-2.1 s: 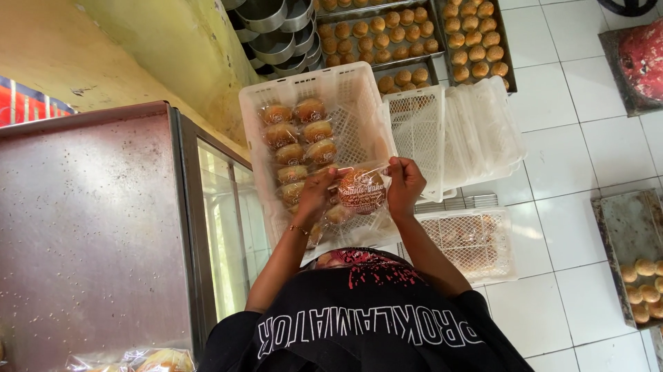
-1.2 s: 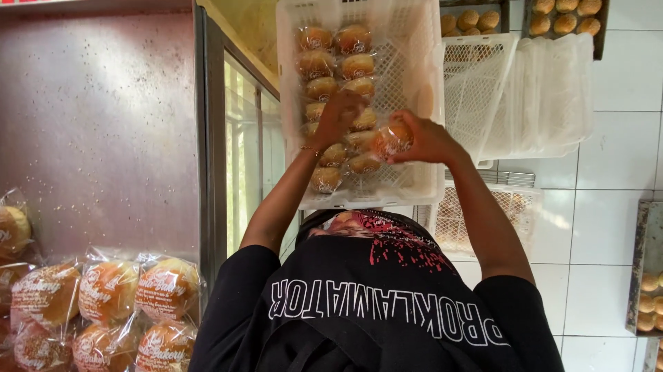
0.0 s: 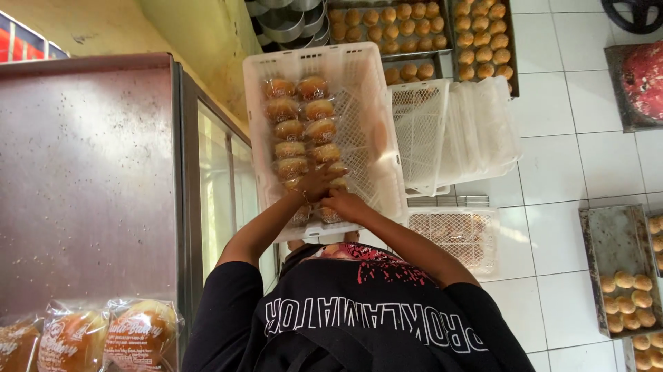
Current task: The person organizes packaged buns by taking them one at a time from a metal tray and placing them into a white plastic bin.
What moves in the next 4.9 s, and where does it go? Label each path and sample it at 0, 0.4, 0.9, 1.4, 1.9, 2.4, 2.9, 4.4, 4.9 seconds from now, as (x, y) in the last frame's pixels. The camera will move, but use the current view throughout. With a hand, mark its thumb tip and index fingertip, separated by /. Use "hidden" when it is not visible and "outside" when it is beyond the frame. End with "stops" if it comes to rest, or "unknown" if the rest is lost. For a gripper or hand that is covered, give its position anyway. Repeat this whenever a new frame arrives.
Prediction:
bun in clear printed wrapper: (330, 212) (327, 212) (339, 200) (338, 203) (338, 198) (331, 209) stops
left hand: (335, 191)/(343, 187) (334, 189)/(346, 184) (345, 207)/(346, 196) (344, 213)/(345, 205) (331, 210)/(328, 204) (309, 143)/(310, 142) (320, 162)/(313, 152) (332, 207)/(330, 192) (312, 211)/(309, 206)
right hand: (330, 208)/(320, 205) (332, 216)/(320, 211) (354, 157)/(350, 169) (352, 137)/(354, 142) (332, 141)/(334, 110) (349, 132)/(351, 129) (344, 137)/(355, 156) (381, 118)/(380, 129) (366, 103)/(365, 114)

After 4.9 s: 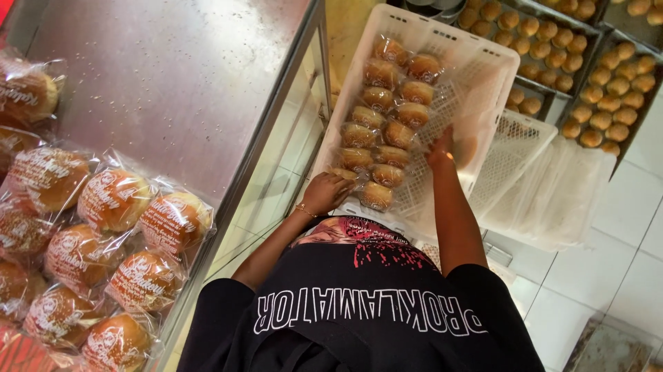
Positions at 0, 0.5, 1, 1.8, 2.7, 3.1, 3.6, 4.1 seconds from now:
bun in clear printed wrapper: (26, 95) (26, 95) (26, 95) (11, 88) (391, 136) (394, 168) (393, 181) (393, 186)
left hand: (350, 192)/(349, 186) (333, 205)/(338, 195) (155, 257)/(175, 202) (203, 217)/(232, 191) (347, 129)/(366, 119) (374, 162)/(374, 142) (361, 141)/(364, 147) (362, 169)/(354, 163)
right hand: (453, 119)/(443, 128) (414, 42)/(436, 26) (79, 47)/(65, 22) (77, 64)/(71, 56) (441, 173)/(448, 176) (428, 172)/(430, 178) (433, 180)/(436, 199) (439, 192)/(445, 202)

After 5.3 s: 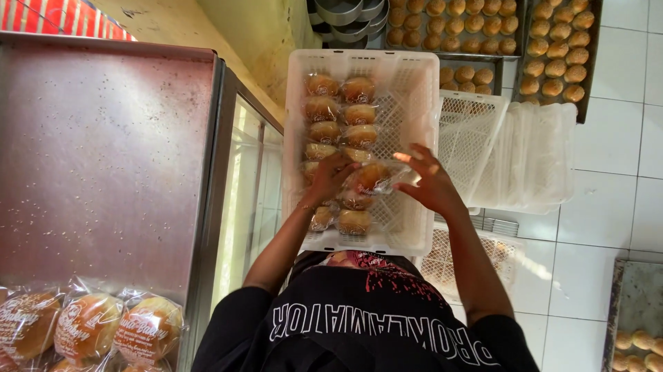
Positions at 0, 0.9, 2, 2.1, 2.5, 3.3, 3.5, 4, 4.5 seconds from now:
bun in clear printed wrapper: (372, 178) (397, 94) (416, 112) stops
bun in clear printed wrapper: (149, 329) (149, 329) (149, 329) (149, 329) (190, 298) (316, 210) (342, 198) (396, 174) (390, 182)
left hand: (358, 166)/(358, 168) (374, 185)/(374, 170) (268, 271)/(271, 244) (215, 320)/(245, 284) (252, 323)/(281, 312) (306, 241)/(306, 219) (334, 238)/(325, 217) (338, 167)/(359, 167) (361, 174)/(362, 175)
right hand: (397, 184)/(398, 154) (396, 110)/(408, 102) (283, 52)/(279, 38) (215, 135)/(220, 139) (231, 280)/(250, 276) (345, 226)/(346, 226) (386, 216)/(388, 225) (434, 192)/(440, 198) (427, 182)/(424, 185)

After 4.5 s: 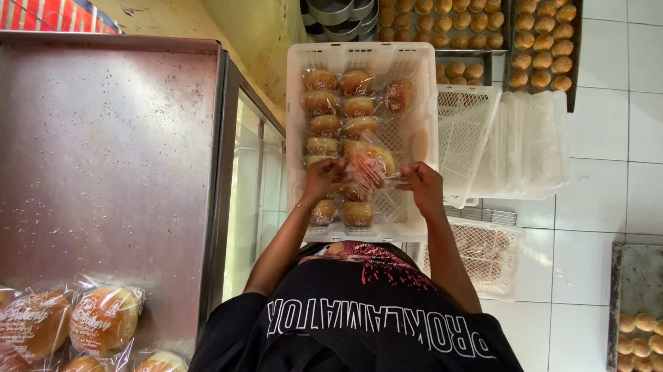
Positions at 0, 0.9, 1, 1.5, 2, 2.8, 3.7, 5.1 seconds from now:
bun in clear printed wrapper: (371, 168) (416, 159) (404, 149) (399, 141) (406, 149) hidden (374, 171) (374, 171)
bun in clear printed wrapper: (105, 318) (105, 318) (105, 318) (105, 318) (105, 318) (105, 318) (108, 320) (372, 232)
left hand: (344, 163)/(345, 164) (377, 141)/(378, 137) (384, 156)/(388, 144) (401, 171)/(402, 161) (375, 200)/(380, 191) outside (212, 353)/(224, 333) (338, 190)/(342, 189)
right hand: (407, 167)/(405, 171) (428, 161)/(427, 164) (413, 151)/(412, 152) (411, 151)/(410, 154) (426, 102)/(429, 94) (136, 257)/(127, 241) (141, 243)/(137, 227) (401, 223)/(409, 214)

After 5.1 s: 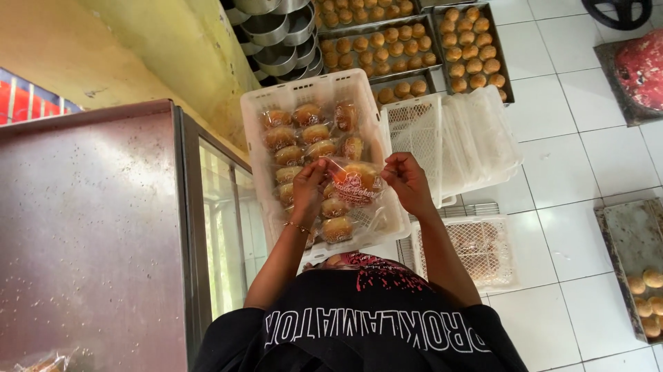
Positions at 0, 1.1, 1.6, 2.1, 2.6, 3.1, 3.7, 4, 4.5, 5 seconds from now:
bun in clear printed wrapper: (352, 147) (356, 141) (357, 139) (376, 166) stops
bun in clear printed wrapper: (356, 183) (378, 184) (367, 169) (368, 182) hidden hidden hidden (377, 220) stops
bun in clear printed wrapper: (43, 365) (43, 365) (43, 365) (43, 365) (43, 365) (43, 365) outside (137, 367) (314, 249) (360, 246)
left hand: (320, 162)/(324, 161) (355, 149)/(358, 144) (365, 149)/(369, 141) (355, 188)/(352, 177) (278, 288)/(274, 276) outside outside outside (274, 250)/(283, 233) (348, 225)/(340, 214)
right hand: (382, 174)/(387, 165) (390, 191)/(393, 199) (372, 177)/(371, 183) (369, 199)/(380, 203) (302, 207)/(304, 199) (109, 359)/(104, 336) outside (178, 334)/(162, 330) (352, 247)/(349, 246) (392, 243)/(387, 242)

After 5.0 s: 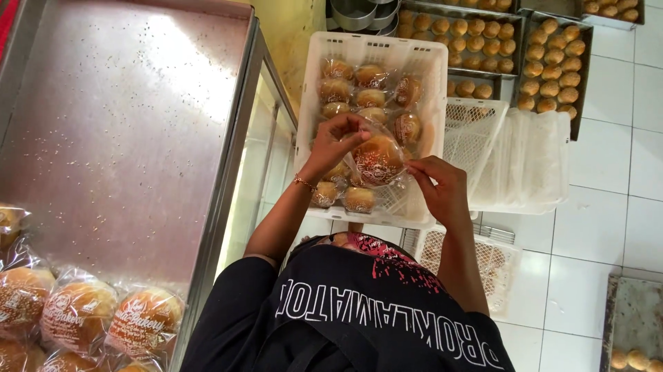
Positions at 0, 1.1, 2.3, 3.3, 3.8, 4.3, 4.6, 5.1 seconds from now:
bun in clear printed wrapper: (378, 159) (403, 189) hidden hidden hidden hidden (399, 210) (399, 210)
bun in clear printed wrapper: (6, 225) (6, 225) (6, 225) (6, 225) outside (23, 163) (213, 150) (379, 159)
left hand: (373, 138)/(369, 127) (417, 165)/(418, 166) (391, 211)/(378, 210) (162, 336)/(153, 328) (145, 366)/(146, 354) (132, 283)/(136, 259) (151, 198)/(117, 162) (353, 132)/(358, 140)
right hand: (409, 168)/(405, 166) (420, 204)/(420, 210) (379, 222)/(387, 209) (55, 186)/(39, 161) (17, 176)/(18, 171) (80, 142)/(86, 136) (266, 138)/(266, 134) (416, 153)/(416, 154)

